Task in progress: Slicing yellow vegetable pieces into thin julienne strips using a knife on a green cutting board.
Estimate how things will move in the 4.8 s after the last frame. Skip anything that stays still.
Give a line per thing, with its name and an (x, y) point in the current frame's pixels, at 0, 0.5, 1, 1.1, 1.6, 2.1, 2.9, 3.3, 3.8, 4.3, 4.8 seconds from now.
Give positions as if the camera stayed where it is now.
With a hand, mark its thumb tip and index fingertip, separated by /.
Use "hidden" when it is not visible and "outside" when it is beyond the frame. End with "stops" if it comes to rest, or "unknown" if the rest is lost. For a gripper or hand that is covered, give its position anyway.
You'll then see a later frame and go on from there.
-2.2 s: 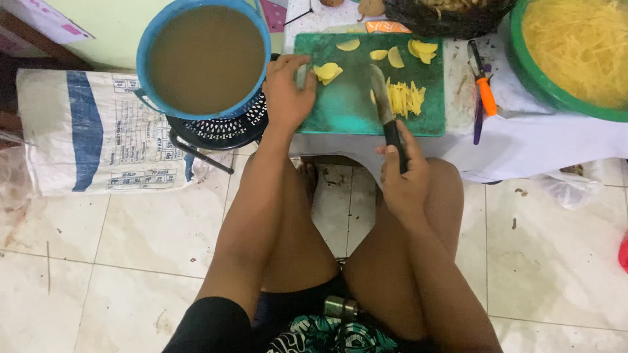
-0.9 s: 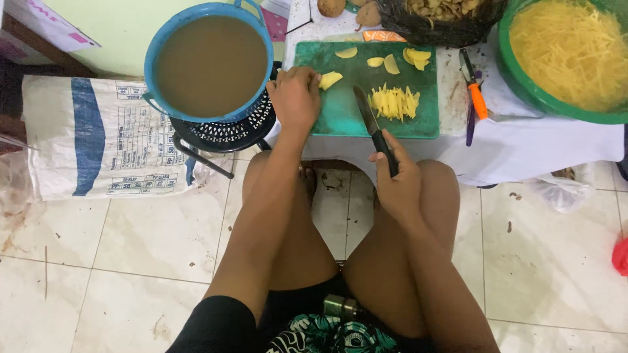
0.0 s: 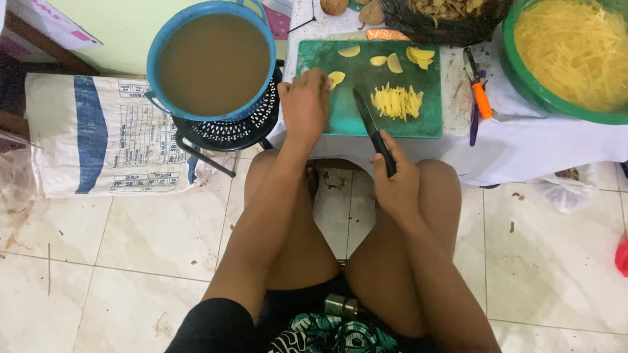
black-handled kitchen knife: (373, 130) (371, 135) (369, 137) (368, 136) (364, 137) (360, 129) (362, 131) (360, 135) (357, 130) stops
yellow potato slice: (330, 83) (353, 115) (354, 116) (354, 116) (353, 116) (352, 115) stops
left hand: (331, 82)/(323, 83) (349, 123)/(349, 112) (348, 124)/(349, 122) (348, 124)/(350, 122) (348, 122)/(348, 121) (348, 121)/(349, 120) (346, 121)/(346, 121) stops
right hand: (382, 155)/(382, 133) (381, 157)/(381, 134) (376, 163)/(375, 137) (377, 162)/(372, 136) (375, 166)/(370, 139) (366, 158)/(365, 130) (371, 161)/(369, 136) (368, 164)/(365, 138) (364, 157)/(362, 132) (367, 162)/(366, 134) (362, 157)/(360, 131)

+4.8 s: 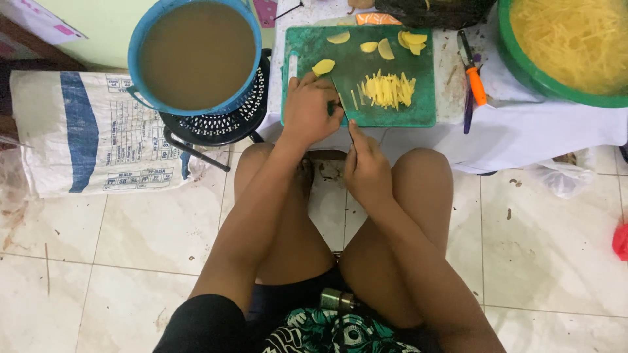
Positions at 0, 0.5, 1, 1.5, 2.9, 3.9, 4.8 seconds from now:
black-handled kitchen knife: (348, 120) (353, 121) (357, 119) (371, 126) (376, 110) (352, 122) (343, 120)
yellow potato slice: (323, 67) (323, 67) (323, 67) (323, 67) (319, 65) (336, 105) (335, 104)
left hand: (337, 108)/(336, 108) (322, 93)/(325, 92) (325, 97)/(329, 93) (371, 100)/(370, 92) (312, 78)/(314, 66) (330, 109)/(334, 106) (333, 110)/(333, 107)
right hand: (355, 147)/(353, 120) (360, 149)/(354, 123) (365, 150)/(356, 127) (375, 143)/(371, 118) (377, 141)/(385, 116) (360, 148)/(360, 122) (353, 152)/(349, 120)

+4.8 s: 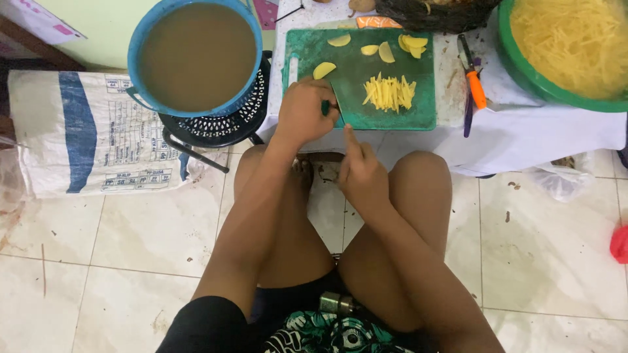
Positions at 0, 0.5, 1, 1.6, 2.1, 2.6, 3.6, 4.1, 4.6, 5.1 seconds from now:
black-handled kitchen knife: (343, 121) (355, 119) (341, 122) (346, 121) (339, 121) (350, 120) (365, 116) (367, 120) (369, 111) (366, 113)
left hand: (333, 110)/(334, 108) (330, 110)/(331, 108) (332, 109)/(332, 106) (326, 109)/(326, 106) (318, 101)/(318, 102) (325, 111)/(328, 108) (347, 107)/(350, 100) (372, 109)/(370, 99) (312, 79)/(310, 64) (320, 78)/(319, 67)
right hand: (353, 153)/(349, 121) (361, 150)/(360, 122) (350, 156)/(346, 127) (354, 152)/(351, 125) (348, 152)/(344, 125) (356, 149)/(355, 123) (374, 146)/(362, 121) (372, 149)/(359, 130) (369, 144)/(375, 116) (366, 145)/(370, 117)

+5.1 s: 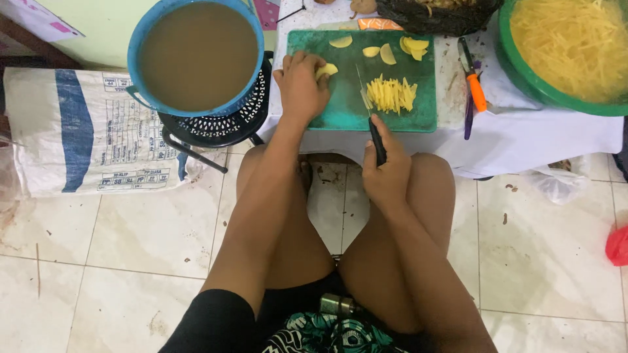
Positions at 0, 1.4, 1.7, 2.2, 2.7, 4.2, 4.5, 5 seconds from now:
black-handled kitchen knife: (370, 115) (354, 122) (351, 123) (351, 122) (361, 120) (349, 127) (357, 122) (348, 125)
yellow potato slice: (325, 71) (344, 108) stops
left hand: (322, 79)/(322, 69) (335, 113)/(341, 112) stops
right hand: (370, 146)/(374, 119) (362, 150)/(360, 123) (360, 156)/(356, 128) (359, 155)/(356, 126) (365, 152)/(365, 124) (359, 161)/(355, 131) (364, 155)/(363, 126) (358, 157)/(352, 130)

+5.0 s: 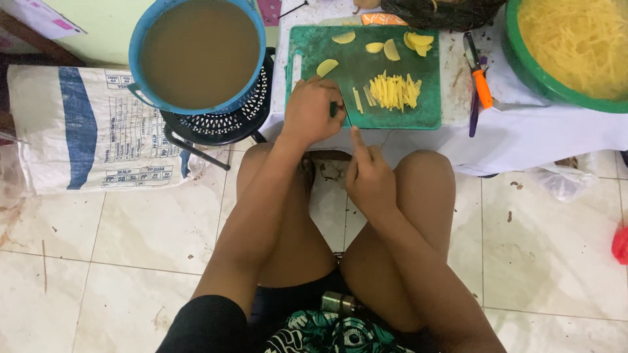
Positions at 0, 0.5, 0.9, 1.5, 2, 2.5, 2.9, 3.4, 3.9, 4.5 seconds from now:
black-handled kitchen knife: (350, 122) (348, 123) (349, 119) (359, 119) (349, 124) (346, 119) (355, 118) (348, 124) (375, 112) (383, 122)
left hand: (340, 111)/(339, 109) (341, 110)/(339, 110) (341, 110)/(340, 110) (337, 104)/(336, 105) (328, 106)/(328, 106) (333, 105)/(333, 105) (331, 101)/(330, 101) (317, 91)/(316, 90) (338, 96)/(338, 82) (389, 105)/(380, 95)
right hand: (360, 154)/(354, 126) (355, 157)/(352, 129) (354, 151)/(353, 121) (365, 151)/(364, 122) (357, 154)/(353, 126) (355, 151)/(352, 124) (364, 153)/(359, 125) (360, 160)/(352, 131) (377, 146)/(375, 118) (382, 145)/(378, 120)

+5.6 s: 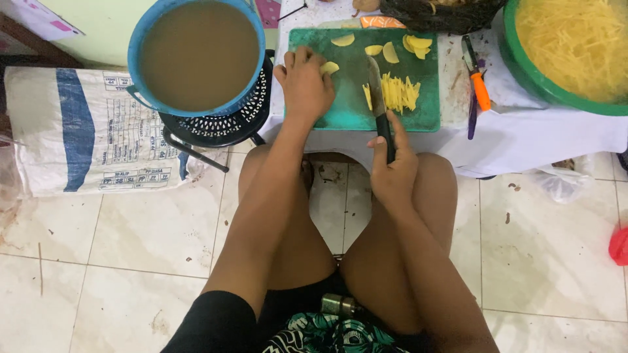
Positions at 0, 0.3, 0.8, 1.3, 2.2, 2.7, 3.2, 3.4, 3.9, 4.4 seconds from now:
black-handled kitchen knife: (381, 111) (368, 115) (358, 123) (356, 121) (351, 122) (347, 114) (363, 117) (349, 120) (348, 123) (354, 113)
yellow potato slice: (329, 69) (332, 72) (343, 98) (345, 102) stops
left hand: (323, 77)/(324, 66) (328, 79)/(325, 78) (336, 104)/(334, 95) (338, 108)/(341, 108) stops
right hand: (380, 141)/(390, 113) (372, 146)/(378, 117) (366, 148)/(364, 122) (364, 151)/(361, 122) (360, 154)/(356, 125) (355, 146)/(352, 115) (367, 147)/(365, 119) (358, 152)/(355, 123) (358, 156)/(353, 127) (359, 145)/(358, 115)

